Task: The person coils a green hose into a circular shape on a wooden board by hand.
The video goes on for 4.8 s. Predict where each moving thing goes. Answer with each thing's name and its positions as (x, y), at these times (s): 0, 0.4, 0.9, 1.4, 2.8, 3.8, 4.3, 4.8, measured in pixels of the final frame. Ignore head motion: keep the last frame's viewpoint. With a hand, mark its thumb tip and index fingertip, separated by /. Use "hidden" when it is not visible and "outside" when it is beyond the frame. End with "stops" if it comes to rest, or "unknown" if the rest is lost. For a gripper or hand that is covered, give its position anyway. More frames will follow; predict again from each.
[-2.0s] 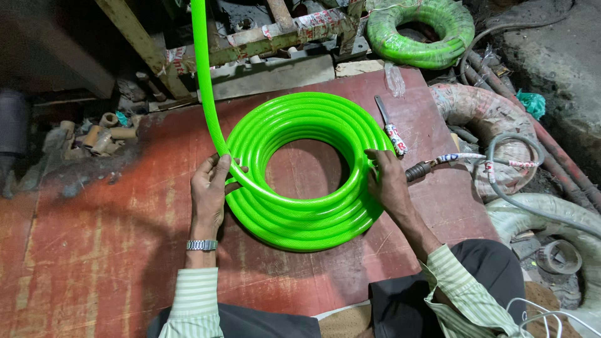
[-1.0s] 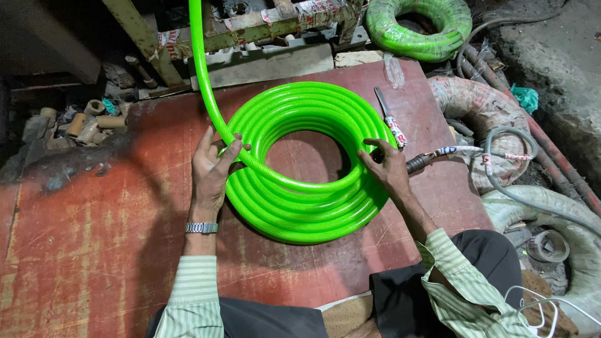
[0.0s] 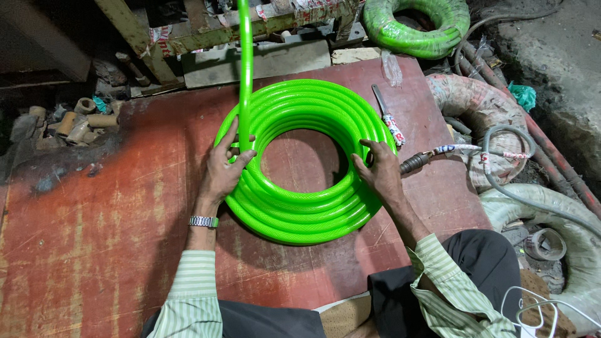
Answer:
left hand: (253, 152)/(236, 120) (265, 155)/(274, 126) (255, 154)/(254, 120) (254, 157)/(243, 131) (255, 157)/(253, 141) (249, 157)/(251, 144) (251, 158)/(251, 145) (248, 157)/(246, 144)
right hand: (355, 153)/(364, 139) (351, 88)/(320, 85) outside/(490, 5) (406, 21)/(424, 7) (371, 105)/(376, 92) (369, 132)/(375, 120) (372, 148)/(376, 137) (373, 154)/(374, 139)

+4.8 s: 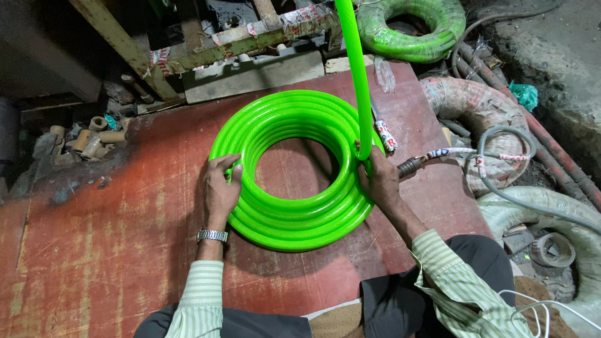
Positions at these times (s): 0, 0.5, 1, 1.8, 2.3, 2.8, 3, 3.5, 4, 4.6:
left hand: (239, 166)/(237, 154) (269, 49)/(271, 35) (260, 58)/(252, 50) (235, 127)/(229, 110) (240, 154)/(235, 136) (234, 172)/(232, 154) (239, 175)/(238, 160) (242, 178)/(239, 167) (241, 183)/(238, 175) (238, 182)/(232, 166)
right hand: (359, 160)/(359, 145) (362, 172)/(351, 151) (363, 174)/(350, 153) (358, 151)/(363, 142) (351, 163)/(359, 143) (349, 165)/(359, 146) (349, 167)/(359, 147) (345, 177)/(357, 159) (340, 189)/(349, 170) (317, 229)/(307, 212)

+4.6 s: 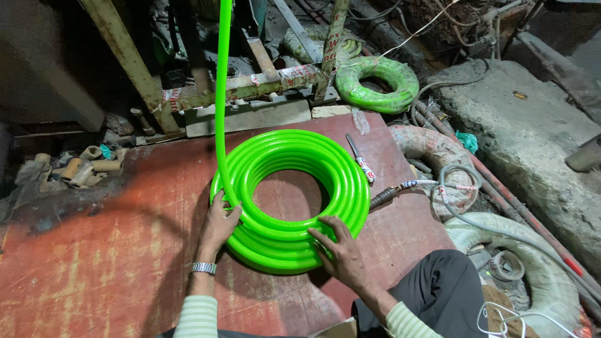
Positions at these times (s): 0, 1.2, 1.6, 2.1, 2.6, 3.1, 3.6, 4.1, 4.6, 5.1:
green hose coil with loose end: (291, 159) (288, 160) (285, 160) (277, 160) (279, 159) (280, 160) (285, 160) (288, 159) stops
left hand: (240, 206)/(234, 191) (242, 196)/(220, 180) (245, 197)/(246, 173) (240, 199)/(237, 175) (243, 197)/(228, 176) (243, 198)/(238, 182) (242, 198)/(241, 185) stops
right hand: (317, 246)/(309, 229) (314, 246)/(303, 234) (291, 216)/(293, 202) (385, 43)/(361, 39) outside/(383, 2) (337, 38)/(350, 28) (334, 82)/(342, 68) (330, 109)/(336, 89) (332, 130)/(339, 108) (339, 146)/(344, 130)

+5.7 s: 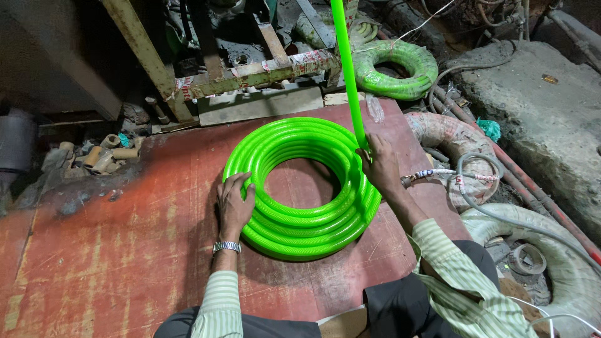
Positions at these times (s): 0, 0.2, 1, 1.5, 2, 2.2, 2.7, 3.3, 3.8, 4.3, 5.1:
left hand: (252, 185)/(251, 173) (252, 185)/(251, 173) (253, 185)/(250, 173) (252, 188)/(248, 175) (304, 90)/(280, 83) (322, 54)/(288, 54) (272, 107)/(256, 92) (271, 143)/(256, 126) (276, 165)/(262, 152) (269, 185)/(258, 172) (260, 205)/(259, 193)
right hand: (354, 150)/(363, 137) (357, 154)/(363, 137) (361, 178)/(364, 162) (361, 182)/(358, 169) (361, 188)/(358, 174) (362, 188)/(354, 174) (362, 188)/(353, 175) (364, 174)/(367, 166) (358, 184)/(366, 168) (359, 186)/(365, 172) (354, 197)/(360, 180)

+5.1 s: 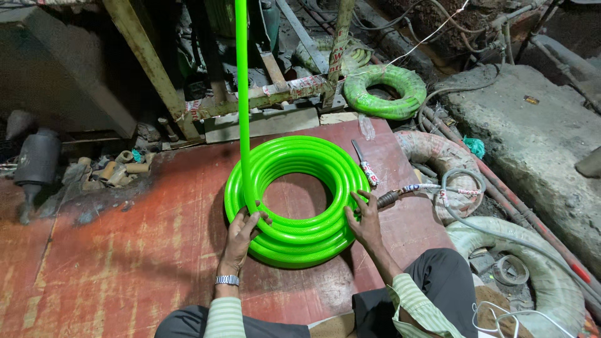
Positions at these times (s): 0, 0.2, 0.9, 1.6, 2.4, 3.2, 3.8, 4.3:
left hand: (258, 214)/(258, 203) (256, 214)/(257, 205) (239, 207)/(230, 184) (243, 205)/(230, 191) (245, 205)/(229, 190) (247, 203)/(242, 186) (245, 201)/(234, 185) (246, 200)/(233, 184)
right hand: (345, 208)/(351, 193) (342, 211)/(351, 194) (335, 223)/(346, 204) (324, 246)/(315, 234) (320, 242)/(314, 235) (367, 46)/(352, 35) unknown

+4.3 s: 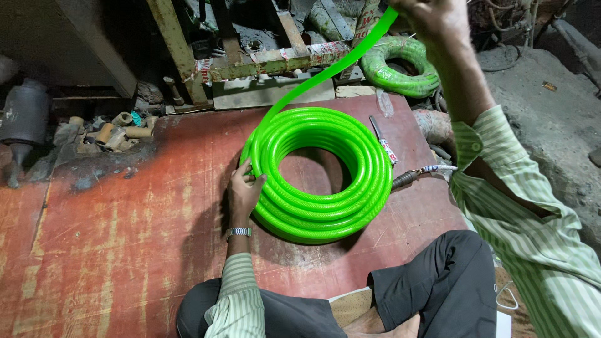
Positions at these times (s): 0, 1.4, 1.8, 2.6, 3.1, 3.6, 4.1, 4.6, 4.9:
left hand: (264, 176)/(249, 159) (264, 178)/(257, 165) (263, 180)/(260, 169) stops

